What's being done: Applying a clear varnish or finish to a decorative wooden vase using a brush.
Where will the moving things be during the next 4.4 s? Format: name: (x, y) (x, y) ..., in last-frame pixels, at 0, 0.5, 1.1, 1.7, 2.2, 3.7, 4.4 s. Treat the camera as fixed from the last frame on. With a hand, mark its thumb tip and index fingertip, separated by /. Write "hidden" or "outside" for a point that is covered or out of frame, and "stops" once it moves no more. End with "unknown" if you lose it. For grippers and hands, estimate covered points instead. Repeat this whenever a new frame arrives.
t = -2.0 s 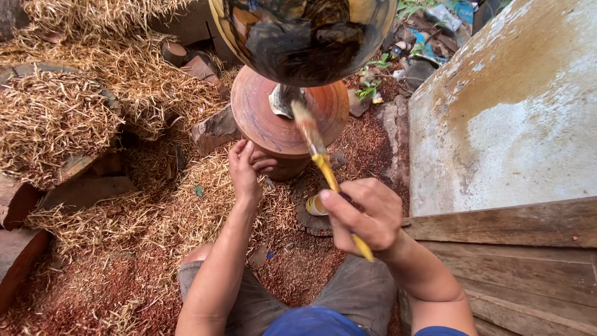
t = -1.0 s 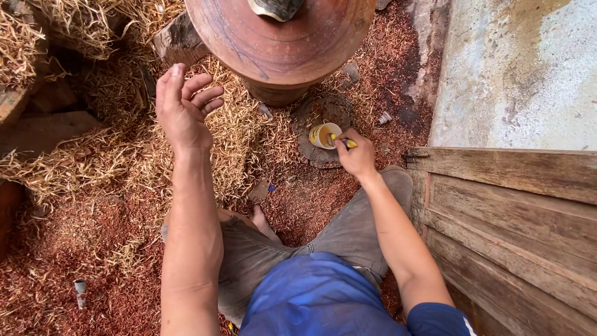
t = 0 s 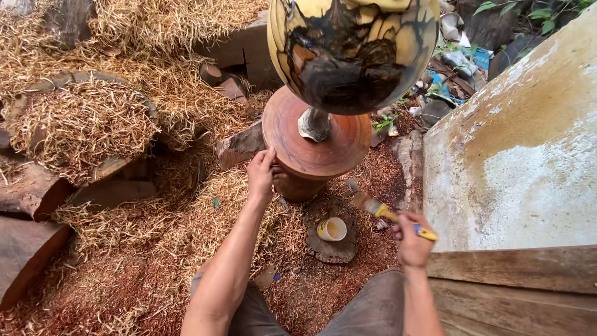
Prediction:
yellow-handled paintbrush: (390, 216) (440, 86) (399, 109) (342, 155) (415, 183) (402, 148) (447, 143)
black-veined round wooden vase: (351, 49) (352, 43) (343, 52) (340, 65) (332, 76) (342, 88) (352, 82)
left hand: (271, 147)/(279, 154) (279, 156)/(284, 164) (281, 158)/(286, 165) (279, 159)/(284, 167) (277, 161)/(282, 170) (277, 156)/(280, 166) (287, 165)/(288, 174)
right hand: (402, 217)/(401, 213) (483, 92)/(488, 96) (425, 118)/(427, 118) (345, 176)/(347, 176) (432, 234)/(425, 207) (408, 171)/(407, 164) (443, 167)/(445, 163)

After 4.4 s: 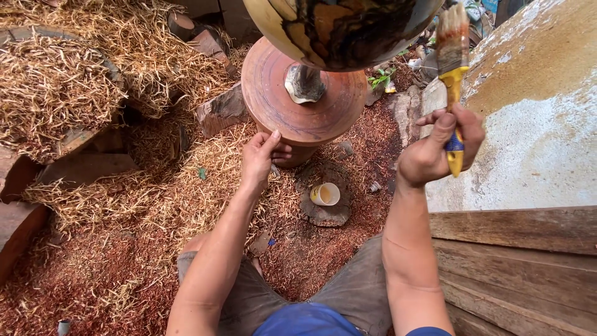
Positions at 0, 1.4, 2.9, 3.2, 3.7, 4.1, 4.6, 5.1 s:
yellow-handled paintbrush: (453, 91) (399, 116) (341, 21) outside outside outside outside outside
round reddish wooden turntable: (304, 90) (294, 93) (289, 79) (292, 81) (297, 82) stops
black-veined round wooden vase: (340, 26) (327, 16) outside outside outside outside outside outside
left hand: (275, 131)/(278, 141) (275, 136)/(278, 143) (283, 129)/(291, 139) (266, 123)/(274, 133) (264, 120)/(269, 130) (267, 121)/(274, 130) (273, 125)/(278, 136) (273, 124)/(278, 134)
right hand: (448, 120)/(451, 114) (428, 154)/(417, 138) (356, 54)/(354, 45) outside (449, 9)/(446, 1) outside outside outside

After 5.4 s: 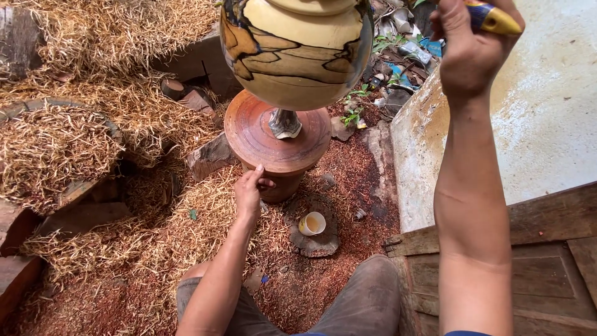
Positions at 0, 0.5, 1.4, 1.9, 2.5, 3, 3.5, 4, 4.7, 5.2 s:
yellow-handled paintbrush: (476, 13) (344, 50) (375, 140) (341, 228) (329, 227) (347, 217) (270, 139) (246, 143) (293, 145) (380, 146)
round reddish wooden turntable: (278, 129) (268, 124) (276, 132) (280, 148) (277, 146) (280, 126) (273, 129) (271, 122) (280, 135) (282, 135)
black-veined round wooden vase: (297, 47) (295, 46) (286, 80) hidden hidden (315, 80) (321, 73) (318, 72) (301, 110) (289, 127)
left hand: (259, 168)/(264, 176) (275, 170)/(283, 178) (258, 174)/(266, 181) (256, 174)/(265, 183) (258, 172)/(267, 182) (254, 165)/(264, 175) (241, 164)/(249, 171) (254, 167)/(261, 176) (244, 161)/(251, 169) (246, 160)/(251, 172)
right hand: (451, 1)/outside (363, 37)/(361, 41) (389, 151)/(387, 148) (339, 228)/(340, 225) (327, 227)/(327, 225) (353, 216)/(354, 214) (277, 162)/(280, 155) (247, 165)/(242, 154) (292, 165)/(289, 159) (379, 159)/(379, 155)

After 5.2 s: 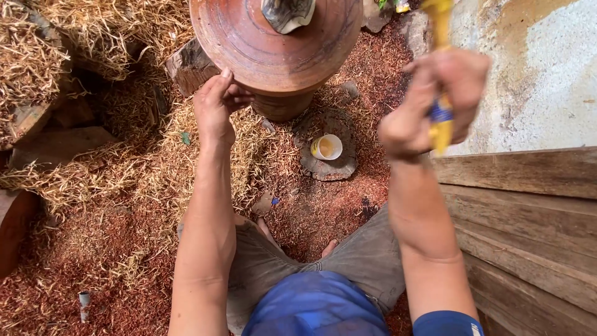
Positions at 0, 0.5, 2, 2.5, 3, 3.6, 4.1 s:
yellow-handled paintbrush: (440, 47) (484, 69) hidden (300, 50) (383, 51) (473, 51) (502, 12)
round reddish wooden turntable: (276, 28) (277, 35) (283, 35) (288, 26) (285, 29) (281, 24) (285, 14)
black-veined round wooden vase: (287, 13) (286, 22) (289, 19) (295, 11) (292, 14) (288, 7) outside
left hand: (227, 71)/(237, 87) (220, 71)/(234, 85) (231, 73)/(244, 85) (260, 91)/(265, 101) (242, 80)/(252, 93) (225, 67)/(236, 78) (237, 70)/(245, 83)
right hand: (432, 71)/(438, 64) (450, 50)/(446, 41) unknown

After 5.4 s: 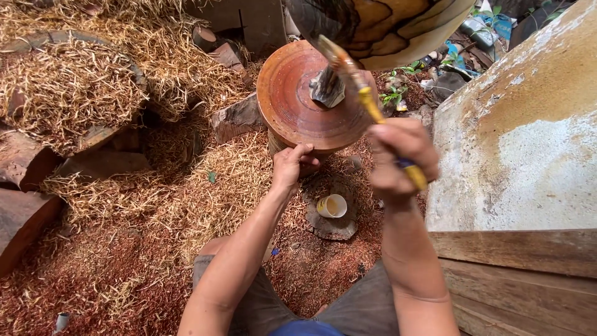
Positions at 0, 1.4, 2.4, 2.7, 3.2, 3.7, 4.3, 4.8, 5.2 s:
yellow-handled paintbrush: (372, 110) (421, 109) outside (390, 62) outside (440, 73) (365, 221) (351, 214) (370, 218)
round reddish wooden turntable: (316, 96) (312, 101) (318, 92) (316, 89) (320, 95) (318, 97) (322, 130) (322, 128) (328, 119)
black-veined round wooden vase: (378, 26) (355, 21) outside outside outside (352, 14) hidden hidden hidden
left hand: (307, 143)/(306, 150) (261, 118)/(266, 128) (311, 142)/(312, 149) (302, 135)/(307, 143) (277, 125)/(284, 130) (274, 124)/(279, 129) (291, 146)/(291, 154) (289, 144)/(292, 148) (293, 139)/(296, 142)
right hand: (376, 137)/(374, 135) (433, 134)/(434, 130) outside (403, 78)/(397, 74) outside (456, 91)/(454, 91) (365, 222)/(365, 217) (351, 215)/(352, 213) (380, 216)/(380, 215)

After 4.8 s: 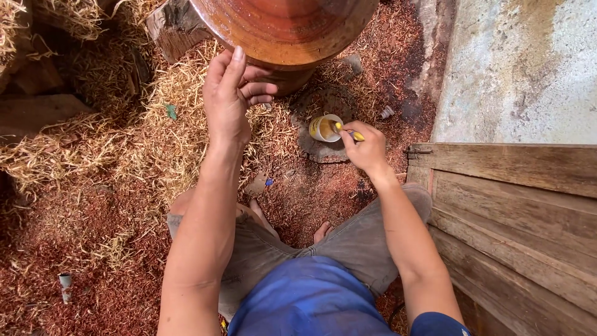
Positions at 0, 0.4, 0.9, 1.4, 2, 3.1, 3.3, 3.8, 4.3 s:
yellow-handled paintbrush: (342, 130) (365, 131) outside outside hidden outside outside outside outside
round reddish wooden turntable: (285, 13) outside outside outside outside outside outside outside outside
left hand: (235, 50)/(245, 55) (239, 40)/(250, 43) (226, 25)/(239, 37) (217, 22)/(230, 34) (215, 17)/(227, 25) (210, 20)/(222, 30) (210, 22)/(221, 34) (221, 35)/(225, 39) (220, 29)/(227, 41)
right hand: (342, 131)/(343, 128) (378, 127)/(378, 125) (512, 19)/outside outside unknown

